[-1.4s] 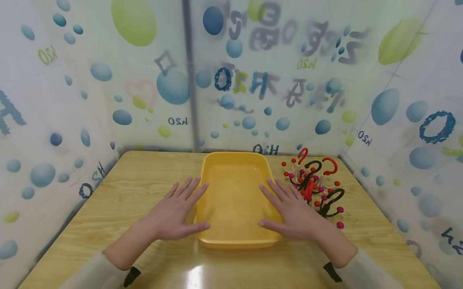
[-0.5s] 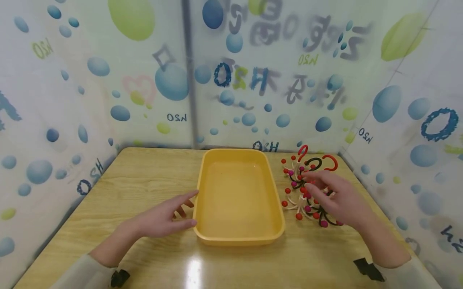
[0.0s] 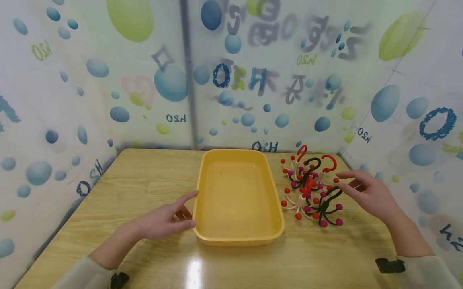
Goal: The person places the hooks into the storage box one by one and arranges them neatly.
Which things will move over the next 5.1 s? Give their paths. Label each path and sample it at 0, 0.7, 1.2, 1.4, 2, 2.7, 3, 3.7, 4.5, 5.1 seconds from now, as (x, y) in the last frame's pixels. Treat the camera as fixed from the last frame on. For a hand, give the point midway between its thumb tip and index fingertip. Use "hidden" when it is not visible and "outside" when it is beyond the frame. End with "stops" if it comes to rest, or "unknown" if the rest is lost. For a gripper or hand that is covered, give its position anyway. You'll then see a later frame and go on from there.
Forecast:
black multi-prong hook with magenta tips: (324, 207) (328, 205) (333, 199) (333, 197) (332, 200) (315, 207) (304, 205) (264, 189) (233, 171) (224, 168)
right hand: (333, 181) (337, 189) (344, 182) (345, 180) (343, 180) (324, 188) (313, 185) (268, 168) (235, 154) (226, 151)

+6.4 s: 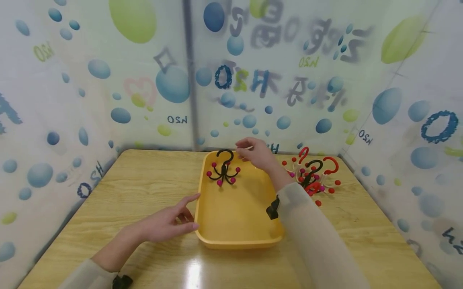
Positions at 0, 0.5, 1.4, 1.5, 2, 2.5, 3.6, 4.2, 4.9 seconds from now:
red and white multi-prong hook: (310, 193) (310, 193) (310, 193) (310, 193) (310, 193) (308, 203) (312, 202) (311, 192) (286, 177)
right hand: (232, 148) (251, 147) (313, 173) (316, 175) (314, 184) (313, 187) (316, 185) (315, 174) (290, 157)

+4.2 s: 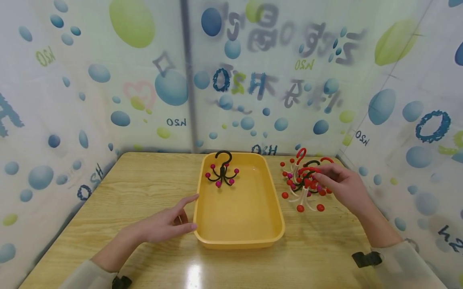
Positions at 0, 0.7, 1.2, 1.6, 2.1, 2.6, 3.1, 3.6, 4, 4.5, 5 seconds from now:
red and white multi-prong hook: (305, 190) (281, 175) (259, 168) (251, 166) (247, 166) stops
right hand: (311, 174) (286, 157) (263, 151) (254, 150) (251, 150) (249, 155) (251, 154) (265, 154) (280, 156) (307, 159) (329, 159)

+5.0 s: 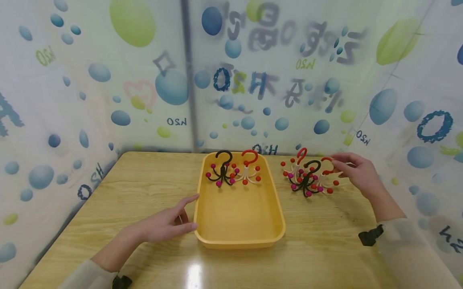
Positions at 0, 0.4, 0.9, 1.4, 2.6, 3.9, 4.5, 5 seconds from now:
red and white multi-prong hook: (323, 177) (323, 177) (322, 176) (324, 175) (344, 180) (287, 188) (245, 183) (229, 183)
right hand: (330, 159) (331, 162) (329, 165) (330, 163) (351, 162) (295, 167) (252, 165) (235, 166)

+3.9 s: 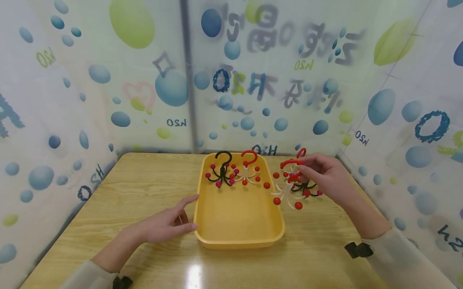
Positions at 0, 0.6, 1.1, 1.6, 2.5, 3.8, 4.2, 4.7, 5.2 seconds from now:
red and white multi-prong hook: (286, 187) (245, 183) (229, 183) (226, 187) stops
right hand: (294, 167) (251, 165) (234, 166) (230, 171) (229, 173) (270, 182) (297, 182) (321, 169) (316, 164)

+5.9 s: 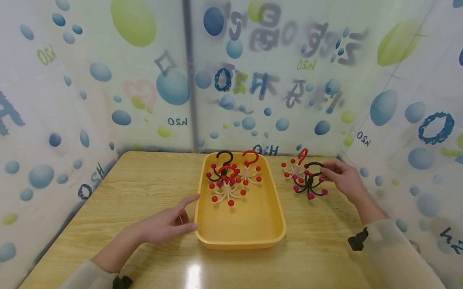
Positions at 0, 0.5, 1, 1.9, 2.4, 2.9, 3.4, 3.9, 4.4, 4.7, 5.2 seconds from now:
black multi-prong hook with magenta tips: (310, 181) (311, 183) (296, 184) (262, 181) (251, 186) stops
right hand: (317, 167) (319, 168) (305, 166) (267, 163) (256, 171) (256, 175) (257, 175) (260, 174) (271, 176) (281, 178) (304, 163)

